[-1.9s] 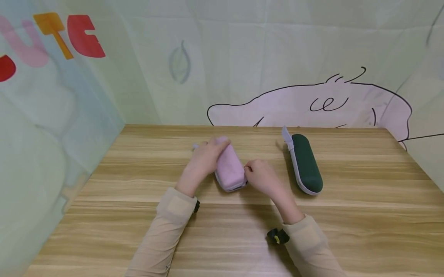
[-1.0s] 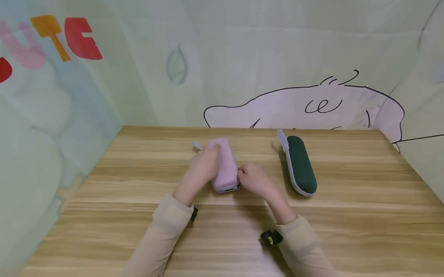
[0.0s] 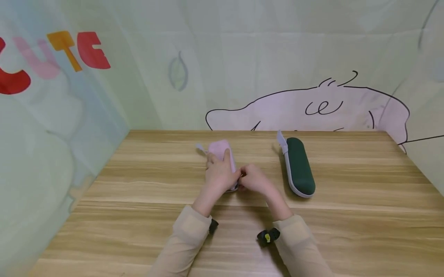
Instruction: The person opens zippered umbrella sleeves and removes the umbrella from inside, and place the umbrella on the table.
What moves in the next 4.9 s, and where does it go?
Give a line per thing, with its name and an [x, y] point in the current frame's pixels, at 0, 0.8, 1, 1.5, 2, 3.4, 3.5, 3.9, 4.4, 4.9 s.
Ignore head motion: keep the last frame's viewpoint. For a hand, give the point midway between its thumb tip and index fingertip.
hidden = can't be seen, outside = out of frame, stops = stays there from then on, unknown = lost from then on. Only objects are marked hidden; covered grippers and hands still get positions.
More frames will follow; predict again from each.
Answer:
pink zippered case with gray lining: [223, 165] [223, 165] [223, 165] [222, 165] [220, 165] [211, 165] [211, 165] [210, 165] stops
left hand: [225, 158] [226, 158] [226, 157] [220, 153] [213, 149] [188, 149] stops
right hand: [229, 179] [226, 180] [226, 180] [225, 179] [226, 179] [226, 176] [227, 172] [221, 159] [213, 158] [210, 159]

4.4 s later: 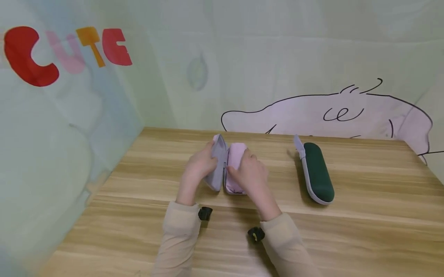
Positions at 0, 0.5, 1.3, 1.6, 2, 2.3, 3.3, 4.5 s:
folded pink umbrella: [236, 168] [235, 168] [236, 167] [236, 166] [235, 162] [234, 160] [245, 157] [261, 161]
right hand: [230, 159] [226, 160] [228, 158] [228, 155] [227, 152] [227, 150] [236, 146] [253, 151]

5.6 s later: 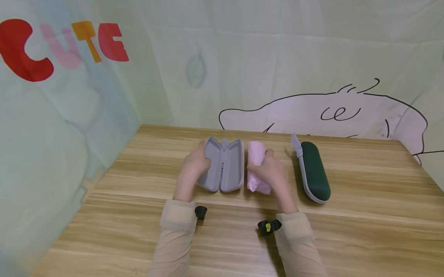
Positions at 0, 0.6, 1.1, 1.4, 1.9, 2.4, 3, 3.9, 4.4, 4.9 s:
left hand: [197, 148] [198, 148] [198, 148] [198, 148] [198, 149] [199, 150] [202, 150] [208, 154] stops
right hand: [250, 159] [249, 160] [249, 160] [250, 160] [250, 162] [248, 165] [248, 158] [246, 163] [248, 166] [254, 167]

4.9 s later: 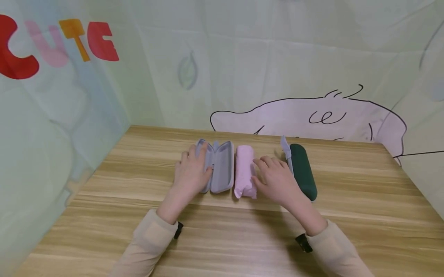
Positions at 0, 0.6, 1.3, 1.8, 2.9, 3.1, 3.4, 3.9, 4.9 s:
left hand: [202, 154] [211, 155] [224, 161] [233, 163] [253, 170] [258, 171] [265, 173] [278, 176] [298, 180]
right hand: [244, 169] [255, 170] [266, 168] [270, 167] [279, 167] [282, 163] [285, 161] [289, 157] [290, 148]

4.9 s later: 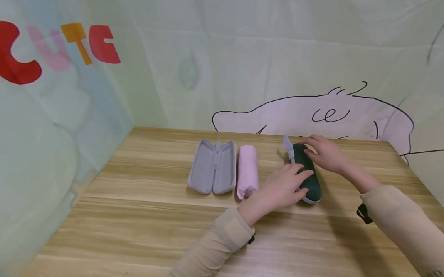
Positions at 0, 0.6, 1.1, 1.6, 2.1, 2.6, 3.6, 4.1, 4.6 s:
left hand: [301, 180] [306, 176] [310, 179] [311, 185] stops
right hand: [292, 147] [288, 145] [285, 142] [283, 142] stops

